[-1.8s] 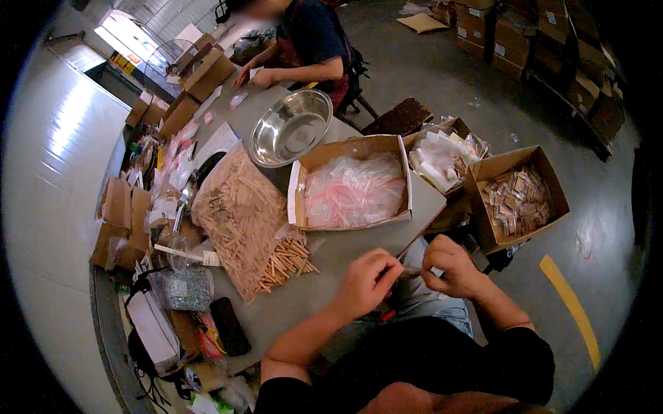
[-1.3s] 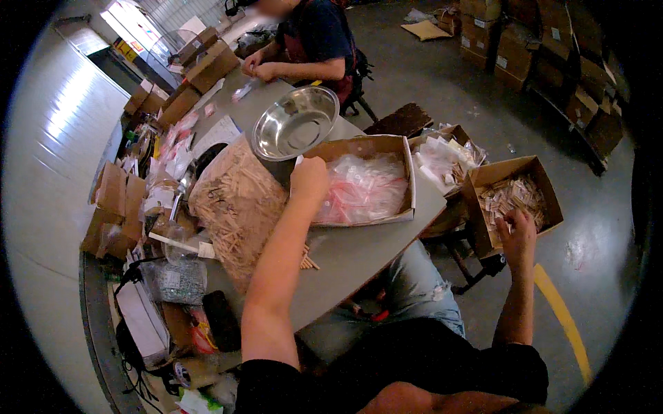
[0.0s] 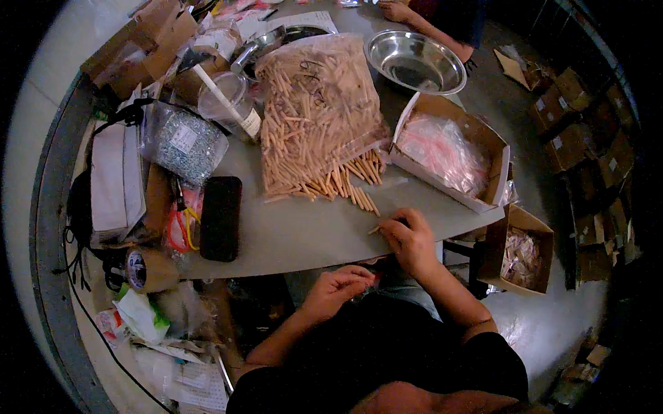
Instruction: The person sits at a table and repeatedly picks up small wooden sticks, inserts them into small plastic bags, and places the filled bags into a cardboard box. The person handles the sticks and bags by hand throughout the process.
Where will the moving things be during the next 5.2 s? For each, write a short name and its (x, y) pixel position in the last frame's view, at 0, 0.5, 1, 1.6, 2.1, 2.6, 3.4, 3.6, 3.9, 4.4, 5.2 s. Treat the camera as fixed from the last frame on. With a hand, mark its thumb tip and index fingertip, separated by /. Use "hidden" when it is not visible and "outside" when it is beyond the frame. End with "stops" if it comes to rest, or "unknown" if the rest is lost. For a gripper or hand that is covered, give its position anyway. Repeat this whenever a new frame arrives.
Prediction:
small clear zip bag: (365, 288) (356, 287) (357, 285) (375, 274) (374, 272) (372, 272) (380, 270) (380, 270) (380, 271) (380, 268) (380, 280)
small wooden stick: (358, 198) (358, 198) (385, 208) (377, 242) (377, 242) (377, 242) (377, 242) (377, 242) (377, 242) (377, 242) hidden
small wooden stick: (365, 199) (365, 199) (389, 205) (381, 247) (382, 247) (379, 253) (413, 253) (414, 254) (412, 257) (378, 246) hidden
left hand: (367, 287)/(363, 291) (372, 295)/(367, 287) (374, 294)/(367, 286) (391, 284)/(385, 279) (388, 281)/(385, 274) (387, 280)/(385, 275) (384, 278)/(381, 275) (382, 279)/(382, 272) (383, 279)/(379, 275) (386, 282)/(381, 277) (387, 287)/(387, 279)
right hand: (385, 232)/(385, 223) (383, 238)/(374, 206) (390, 237)/(394, 203) (393, 245)/(385, 218) (397, 252)/(393, 232) (393, 253)/(394, 244) (418, 262)/(411, 252) (418, 263)/(412, 252) (415, 269)/(413, 253) (396, 252)/(397, 245) (386, 282)/(372, 275)

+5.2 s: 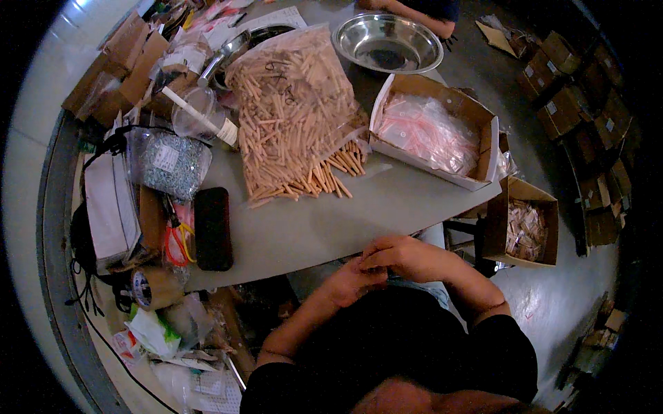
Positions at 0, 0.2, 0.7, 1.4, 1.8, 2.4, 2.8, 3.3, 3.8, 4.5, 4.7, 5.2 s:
small clear zip bag: (377, 272) (377, 274) (391, 266) (532, 232) hidden hidden hidden hidden hidden hidden hidden hidden
handful of wooden sticks: hidden hidden hidden hidden hidden hidden hidden hidden (340, 165) (347, 164) (342, 184) (347, 198)
left hand: (386, 278)/(386, 269) (389, 287)/(395, 265) (385, 263)/(382, 259) (336, 226)/(321, 196) (323, 228)/(298, 199) (336, 231)/(320, 195) (338, 234)/(323, 198) (335, 231)/(318, 199) (343, 228)/(319, 184) (362, 172)/(350, 137) (362, 196)/(355, 172) (356, 224)/(346, 198)
right hand: (383, 273)/(366, 269) (391, 281)/(377, 275) (396, 268)/(397, 257) (521, 225)/(525, 228) (346, 197)/(353, 188) (365, 187)/(370, 179) (481, 154)/(487, 143) (335, 180)/(335, 166) (521, 156)/(527, 146) (373, 214)/(381, 175) (369, 217)/(378, 174) (369, 225)/(377, 172)

